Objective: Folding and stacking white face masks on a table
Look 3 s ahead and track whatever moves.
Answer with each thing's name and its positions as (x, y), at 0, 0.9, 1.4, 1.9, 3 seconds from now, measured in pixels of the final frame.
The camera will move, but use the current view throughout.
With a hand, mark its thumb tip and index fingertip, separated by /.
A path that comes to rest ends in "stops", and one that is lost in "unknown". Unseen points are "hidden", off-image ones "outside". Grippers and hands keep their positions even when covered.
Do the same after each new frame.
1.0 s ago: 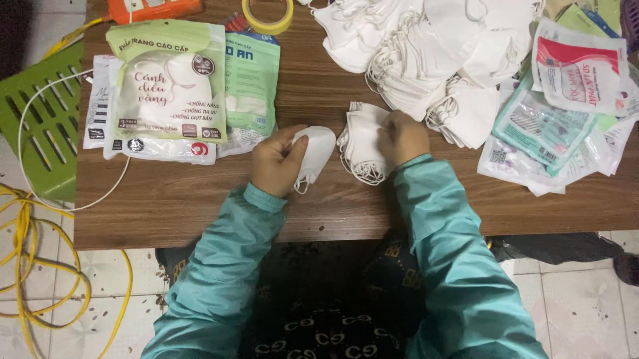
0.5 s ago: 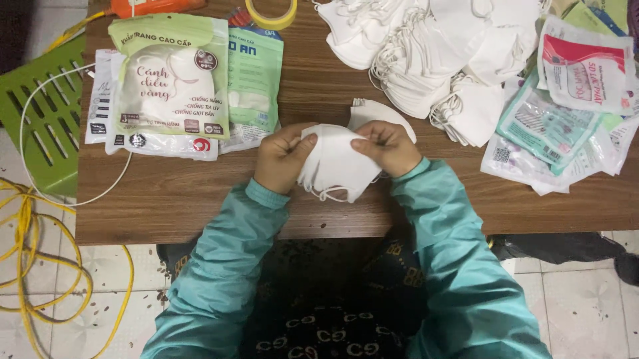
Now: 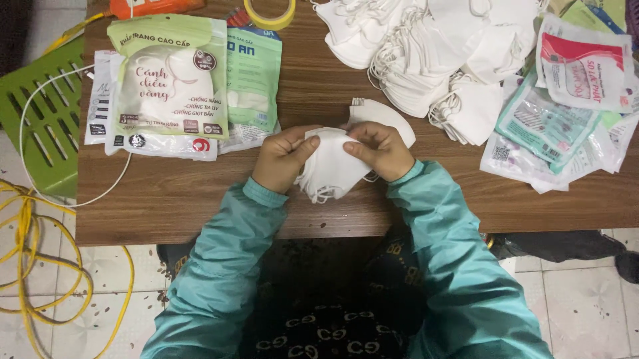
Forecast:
small bunch of folded white face masks: (310, 164) (317, 154) (308, 150) (309, 160) (320, 165)
white folded face mask: (333, 163) (321, 151) (311, 147) hidden hidden
white folded face mask: (383, 119) (373, 133) (357, 150) (339, 162) (332, 172)
left hand: (318, 137)/(320, 126) (302, 132)/(306, 122) (298, 127)/(302, 119) (313, 136)/(315, 132) (326, 149)/(330, 137)
right hand: (343, 146)/(346, 138) (373, 136)/(383, 112) (363, 135)/(365, 129) (345, 146)/(348, 140) (339, 148)/(340, 141)

